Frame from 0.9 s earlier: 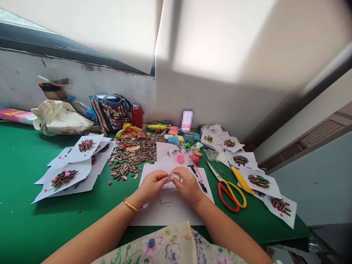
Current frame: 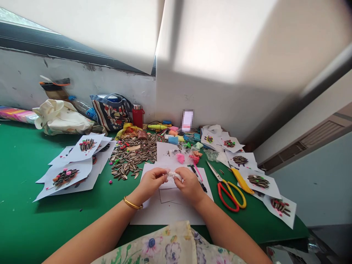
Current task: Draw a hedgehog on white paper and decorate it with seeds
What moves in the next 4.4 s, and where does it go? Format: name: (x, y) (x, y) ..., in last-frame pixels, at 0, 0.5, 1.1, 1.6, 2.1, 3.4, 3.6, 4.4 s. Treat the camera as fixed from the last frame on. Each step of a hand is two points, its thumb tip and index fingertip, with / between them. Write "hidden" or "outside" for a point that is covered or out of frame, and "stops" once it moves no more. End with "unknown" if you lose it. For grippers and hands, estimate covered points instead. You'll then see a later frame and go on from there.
small clear bag of white clay: (174, 175) (172, 176) (171, 176) (171, 177) (179, 173) (186, 153) stops
small piece of white clay: hidden hidden hidden hidden (164, 163) (162, 168) (166, 171) (168, 175)
left hand: (168, 177)/(169, 172) (169, 177)/(168, 176) (168, 177)/(169, 177) (168, 177)/(170, 178) (163, 169)/(165, 164) (161, 166)/(165, 170) (167, 172)/(168, 171) (169, 174)/(171, 174)
right hand: (176, 177)/(173, 175) (174, 179)/(170, 178) (174, 179)/(169, 178) (173, 180)/(170, 178) (179, 175)/(176, 171) (186, 157)/(186, 151) (176, 173)/(172, 166) (169, 180)/(166, 172)

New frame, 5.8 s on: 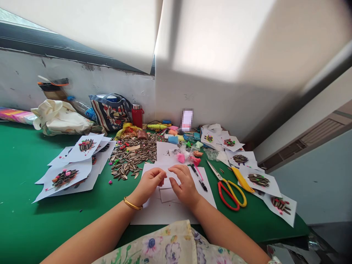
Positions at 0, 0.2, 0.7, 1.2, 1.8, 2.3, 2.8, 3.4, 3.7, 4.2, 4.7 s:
small clear bag of white clay: (185, 155) (185, 155) (185, 155) (185, 155) (185, 155) (186, 153) (174, 166) (169, 170) (169, 171) (170, 173) (169, 174)
small piece of white clay: (166, 174) (167, 172) (168, 175) (168, 175) (168, 175) (166, 173) (160, 167) (163, 171) hidden hidden hidden
left hand: (167, 172)/(167, 176) (167, 171)/(168, 172) (169, 174)/(168, 179) (171, 177)/(169, 181) (171, 177)/(171, 179) (169, 174)/(167, 174) (162, 169)/(161, 167) (162, 172)/(164, 170) (162, 172)/(165, 170) (165, 174)/(167, 173) (166, 174)/(165, 175)
right hand: (172, 178)/(168, 170) (172, 178)/(168, 170) (170, 180)/(168, 172) (171, 178)/(168, 176) (171, 178)/(168, 177) (185, 154)/(186, 154) (179, 170)/(175, 165) (176, 174)/(172, 171) (176, 175)/(172, 172) (171, 177)/(168, 171) (170, 178)/(167, 172)

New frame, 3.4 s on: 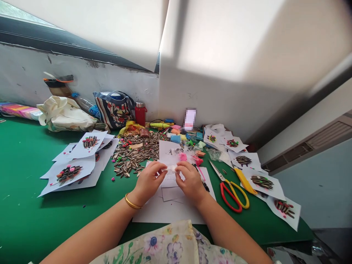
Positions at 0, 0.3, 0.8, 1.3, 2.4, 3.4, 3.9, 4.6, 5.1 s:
small clear bag of white clay: (173, 169) (173, 170) (173, 172) (173, 173) (175, 178) (175, 180) (176, 175) (176, 179) (189, 161)
left hand: (165, 171)/(167, 169) (165, 171)/(168, 169) (168, 173)/(170, 172) (169, 173)/(168, 173) (171, 177)/(170, 177) (170, 179)/(170, 181) (170, 173)/(170, 171) (171, 177)/(171, 178) (167, 166)/(167, 165)
right hand: (179, 173)/(175, 170) (179, 174)/(175, 171) (174, 176)/(171, 170) (173, 177)/(170, 171) (174, 179)/(172, 178) (175, 181)/(173, 182) (177, 177)/(175, 175) (176, 179)/(174, 179) (187, 162)/(186, 159)

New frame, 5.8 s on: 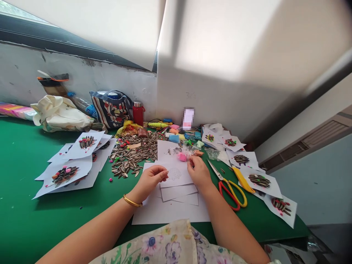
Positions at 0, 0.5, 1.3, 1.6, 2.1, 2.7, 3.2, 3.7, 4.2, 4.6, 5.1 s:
small white paper sheet with sketch: (177, 175) (175, 175) (171, 182) stops
right hand: (189, 164)/(187, 160) (186, 170)/(183, 168) (171, 178)/(168, 177) (169, 180)/(167, 178) (172, 176)/(170, 178) (172, 175)/(169, 175) (170, 178)/(169, 176) (172, 177)/(170, 178) (171, 178)/(169, 173) (171, 177)/(170, 179) (170, 180)/(169, 168)

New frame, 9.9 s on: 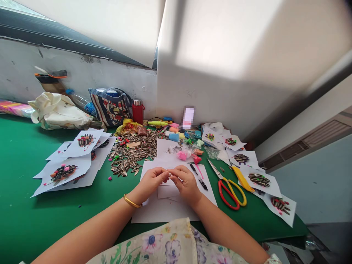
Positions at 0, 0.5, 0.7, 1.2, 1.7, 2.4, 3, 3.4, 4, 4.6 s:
right hand: (172, 177)/(167, 171) (170, 178)/(168, 175) (169, 178)/(169, 176) (169, 180)/(169, 175) (170, 180)/(169, 173) (171, 177)/(170, 174) (170, 179)/(168, 176) (173, 178)/(170, 174) (173, 175)/(170, 176) (173, 174)/(171, 177)

